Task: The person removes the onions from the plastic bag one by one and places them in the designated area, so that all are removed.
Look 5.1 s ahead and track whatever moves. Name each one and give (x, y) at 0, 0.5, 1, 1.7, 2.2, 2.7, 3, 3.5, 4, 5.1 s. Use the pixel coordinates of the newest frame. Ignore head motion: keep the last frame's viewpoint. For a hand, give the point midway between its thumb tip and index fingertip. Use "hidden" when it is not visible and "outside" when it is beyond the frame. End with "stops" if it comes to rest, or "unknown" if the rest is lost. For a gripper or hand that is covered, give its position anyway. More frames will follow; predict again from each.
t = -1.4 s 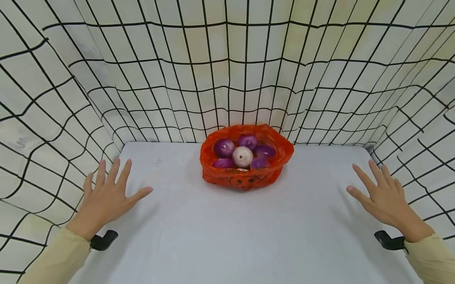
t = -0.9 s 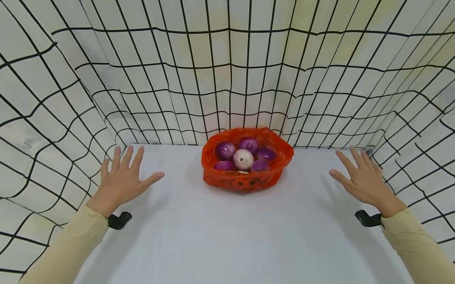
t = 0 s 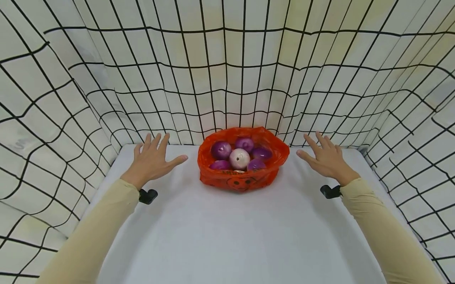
red plastic bag: (242, 160) (242, 160) (242, 160) (243, 161) (242, 162) (241, 165) (240, 171) (239, 181) (240, 194) (239, 206)
purple and cream onion: (256, 165) (256, 165) (256, 165) (256, 165) (257, 163) (256, 167) (256, 173) (255, 185) (257, 199) (258, 214)
purple and cream onion: (262, 154) (262, 154) (262, 154) (262, 154) (263, 154) (263, 157) (262, 162) (263, 171) (265, 183) (265, 194)
pale cream onion: (239, 171) (239, 171) (239, 171) hidden hidden hidden hidden hidden (234, 204) (235, 220)
left hand: (169, 145) (181, 139) (197, 143) (193, 155) (188, 154) (182, 158) (180, 164) (177, 174) (174, 185) (175, 198)
right hand: (291, 143) (281, 140) (271, 140) (272, 152) (278, 153) (281, 159) (283, 165) (283, 175) (287, 185) (289, 195)

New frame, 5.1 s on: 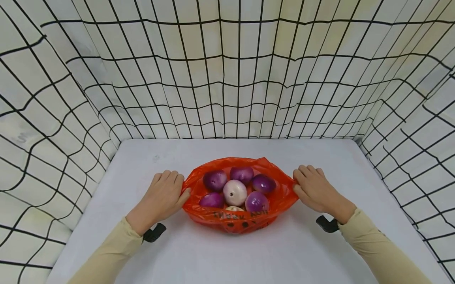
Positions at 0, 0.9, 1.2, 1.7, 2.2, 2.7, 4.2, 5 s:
purple and cream onion: (257, 203) (256, 203) (256, 203) (256, 203) (256, 203) (255, 204) (256, 206) (260, 194)
left hand: (176, 189) (189, 173) (187, 170) (186, 177) (187, 181) stops
right hand: (286, 184) (252, 183) (248, 185) (247, 193) (248, 198) (245, 205) (244, 208) (250, 195)

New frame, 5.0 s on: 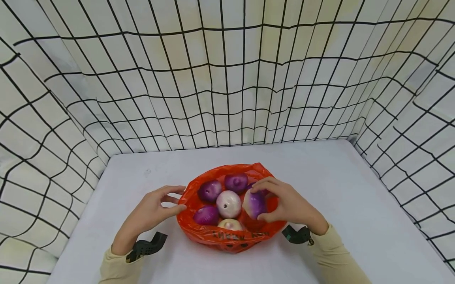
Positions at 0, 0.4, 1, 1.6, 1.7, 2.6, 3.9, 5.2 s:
purple and cream onion: (255, 204) (258, 196) (270, 183) (293, 168) (295, 167) (300, 168) (298, 176) (293, 173)
right hand: (245, 205) (251, 196) (267, 182) (290, 168) (291, 167) (295, 166) (289, 173) (290, 169)

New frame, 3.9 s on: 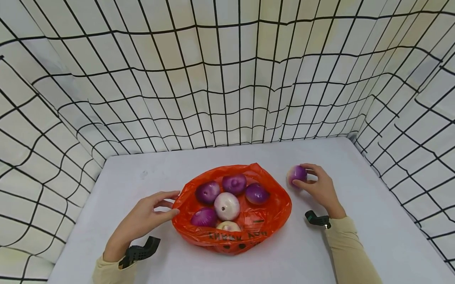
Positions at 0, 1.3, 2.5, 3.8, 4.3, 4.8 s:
right hand: (288, 173) (289, 169) (263, 171) (243, 190) (244, 195) (246, 196)

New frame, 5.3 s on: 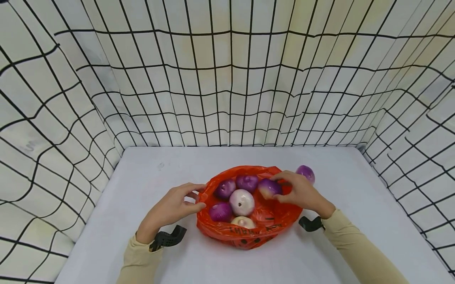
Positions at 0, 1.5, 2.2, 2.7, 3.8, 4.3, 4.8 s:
purple and cream onion: (269, 189) (307, 165) (329, 168) (334, 175) (329, 183) (328, 184) (325, 189)
right hand: (263, 189) (302, 166) (325, 169) (329, 175) (321, 183) stops

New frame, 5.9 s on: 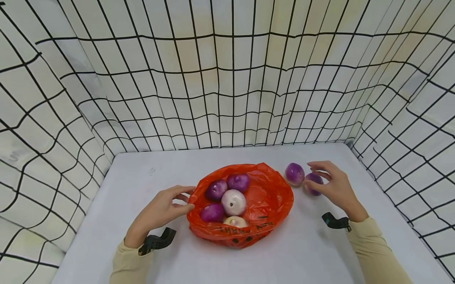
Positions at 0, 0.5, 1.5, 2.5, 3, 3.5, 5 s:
right hand: (297, 174) (277, 178) (241, 202) (228, 219) (228, 222) (228, 227) (227, 228)

